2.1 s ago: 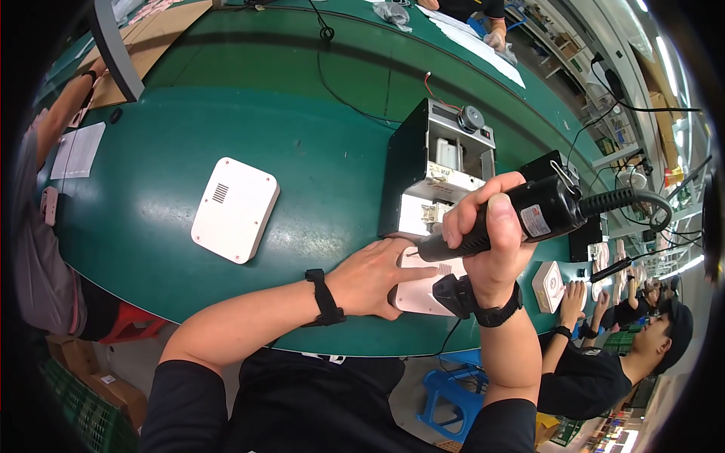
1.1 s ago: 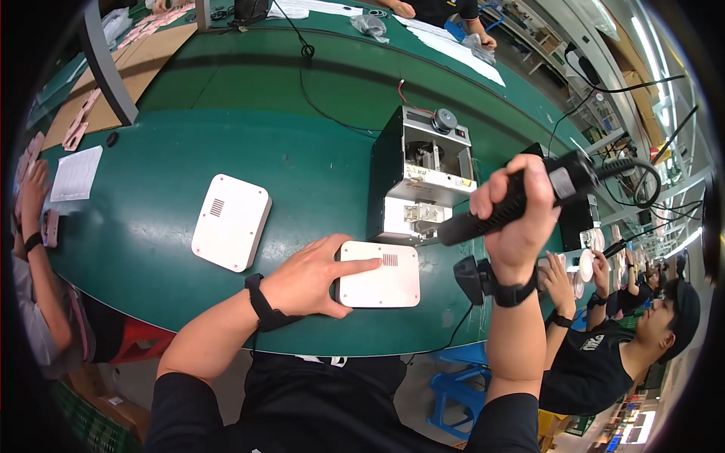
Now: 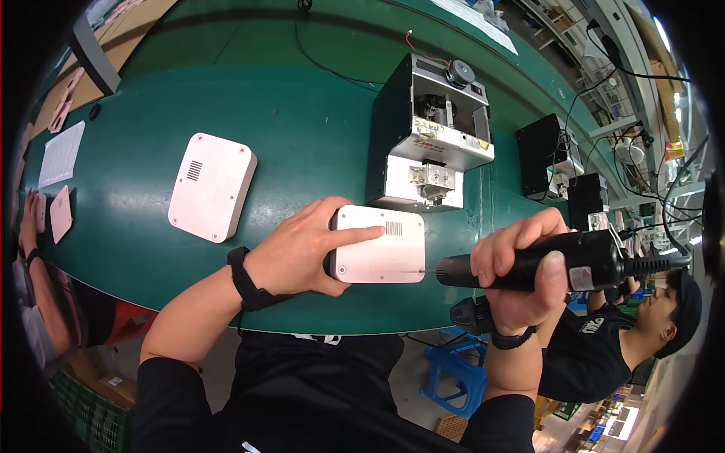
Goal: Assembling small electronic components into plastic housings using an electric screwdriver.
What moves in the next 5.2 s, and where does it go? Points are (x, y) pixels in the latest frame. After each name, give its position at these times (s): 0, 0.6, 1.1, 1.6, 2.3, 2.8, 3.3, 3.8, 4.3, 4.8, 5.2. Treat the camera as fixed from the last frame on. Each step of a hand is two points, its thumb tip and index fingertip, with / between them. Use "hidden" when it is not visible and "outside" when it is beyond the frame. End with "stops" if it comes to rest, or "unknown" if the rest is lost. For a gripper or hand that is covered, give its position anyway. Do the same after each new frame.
black electric screwdriver: (530, 263) (542, 167) (499, 277) (493, 281) (535, 228) (491, 236) (454, 289) (601, 286) (582, 361) (572, 328) (584, 267)
pale pink plastic housing: (379, 245) (371, 251) (357, 248) (358, 245) (389, 250) (385, 252) (381, 249) (424, 261) (532, 246) (585, 246) (585, 246)
pale pink plastic housing: (212, 187) (212, 187) (212, 187) (212, 187) (212, 187) (212, 187) (212, 187) (212, 187) (212, 187) (221, 186) (371, 264)
left hand: (341, 279)/(382, 232) (341, 278)/(375, 229) (340, 278)/(377, 228) (341, 278)/(379, 228) (370, 280)/(405, 232) (374, 279)/(407, 232) (369, 281)/(404, 232) (387, 287)/(400, 232) (489, 247)/(474, 239) (240, 219)/(216, 166) (339, 296)/(379, 251)
right hand: (556, 255)/(524, 235) (579, 130)/(542, 125) (544, 282)/(495, 231) (501, 289)/(481, 235) (594, 195)/(542, 178) (510, 220)/(468, 191) (433, 308)/(436, 243) (669, 299)/(638, 257) (615, 378)/(598, 341) (604, 330)/(586, 309) (617, 255)/(595, 236)

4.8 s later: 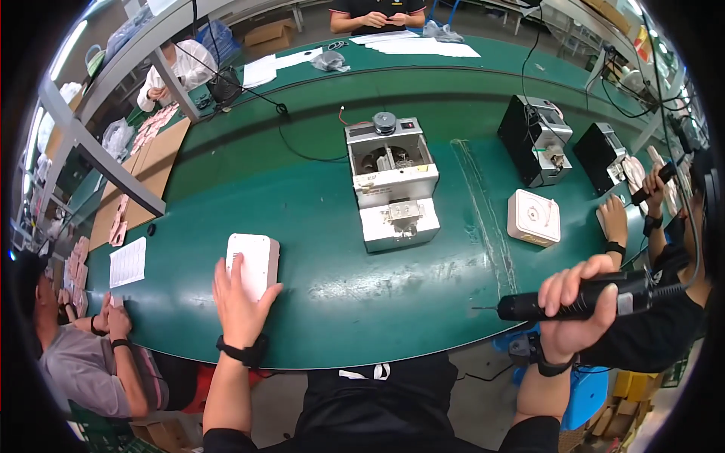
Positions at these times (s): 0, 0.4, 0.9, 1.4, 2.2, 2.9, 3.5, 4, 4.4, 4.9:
black electric screwdriver: (575, 299) (533, 230) (451, 150) (453, 176) (457, 193) (418, 185) (456, 148) (437, 174) (412, 195) (433, 171)
pale pink plastic housing: (253, 267) (373, 299) (377, 281) (375, 280) (380, 283) stops
left hand: (272, 288)/(243, 253) (358, 331)/(373, 286) (364, 318)/(375, 273) (363, 315)/(374, 274) (369, 318)/(379, 275) (376, 319)/(386, 277) stops
right hand: (616, 285)/(587, 271) (565, 196)/(532, 191) (429, 118)/(427, 129) (441, 138)/(437, 151) (451, 157)/(441, 162) (420, 150)/(403, 161) (516, 89)/(463, 88) (442, 131)/(425, 142) (425, 155)/(404, 164) (442, 124)/(421, 139)

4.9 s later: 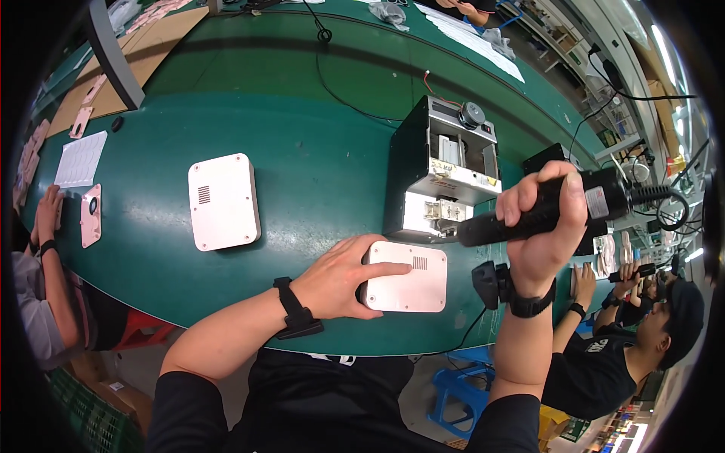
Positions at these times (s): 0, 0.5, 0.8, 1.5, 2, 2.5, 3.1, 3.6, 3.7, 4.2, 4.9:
black electric screwdriver: (544, 208) (511, 213) (508, 217) (545, 222) (549, 214) (515, 225) (539, 234) (559, 253) (561, 271) (547, 289) (551, 219)
pale pink plastic housing: (408, 278) (404, 276) (410, 278) (446, 283) (440, 281) (437, 280) (423, 286) (417, 276) (420, 276) (427, 276) (415, 277)
right hand: (578, 179)/(544, 172) (521, 184)/(497, 181) (507, 192)/(488, 189) (565, 189)/(535, 183) (578, 189)/(548, 179) (529, 198)/(505, 194) (550, 202)/(525, 195) (595, 224)/(558, 216) (600, 250)/(563, 239) (565, 282)/(540, 265) (586, 196)/(551, 181)

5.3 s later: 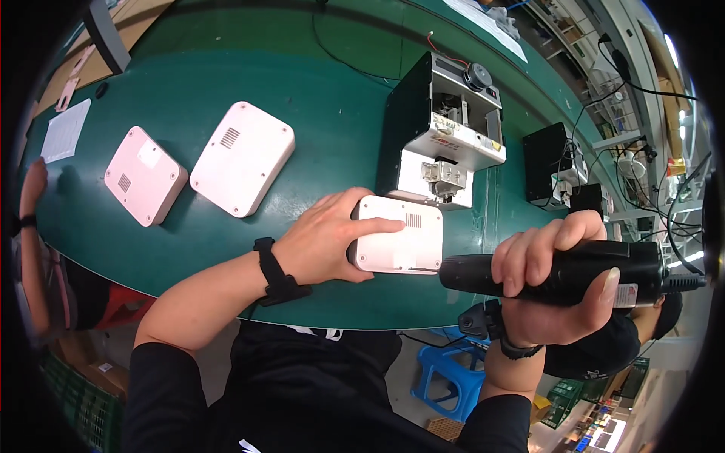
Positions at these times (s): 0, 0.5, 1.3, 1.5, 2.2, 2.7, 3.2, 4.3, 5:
black electric screwdriver: (555, 273) (520, 285) (549, 208) (532, 277) (469, 271) (578, 381) (563, 360) (580, 191) (538, 198)
pale pink plastic housing: (398, 236) (397, 238) (398, 237) (402, 236) (398, 233) (448, 273) (550, 245) stops
pale pink plastic housing: (242, 159) (242, 159) (242, 159) (242, 159) (242, 159) (242, 159) (242, 159) (394, 246) (391, 244)
left hand: (365, 270)/(399, 227) (365, 272)/(401, 228) (369, 271)/(399, 227) (371, 271)/(401, 226) (369, 273)/(399, 227) (434, 271)/(421, 253) (429, 273)/(447, 230) (353, 282)/(390, 239) (352, 280)/(391, 238)
right hand: (621, 277)/(567, 232) (553, 310)/(518, 248) (610, 185)/(559, 163) (622, 288)/(552, 220) (472, 280)/(450, 226) (602, 409)/(588, 368) (576, 376)/(561, 340) (591, 161)/(575, 157) (544, 169)/(528, 170)

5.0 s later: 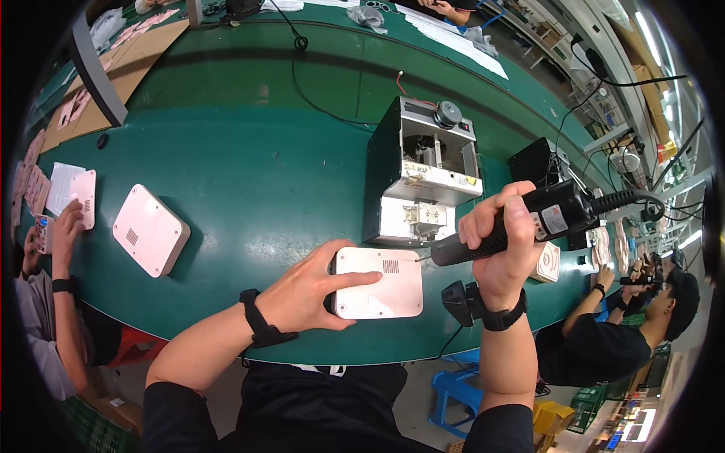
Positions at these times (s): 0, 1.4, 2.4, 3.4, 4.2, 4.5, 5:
black electric screwdriver: (512, 225) (503, 214) (496, 213) (524, 196) (526, 285) (530, 270) (526, 243)
pale pink plastic housing: (378, 283) (403, 284) (402, 284) (386, 280) stops
left hand: (348, 318)/(380, 278) (377, 317)/(406, 277) (378, 317)/(405, 277) (358, 312)/(387, 271) stops
right hand: (514, 196)/(501, 199) (495, 190)/(484, 195) (497, 182)/(477, 182) (537, 162)/(519, 160) (539, 269)/(520, 257) (546, 246)/(524, 235) (555, 208)/(524, 205)

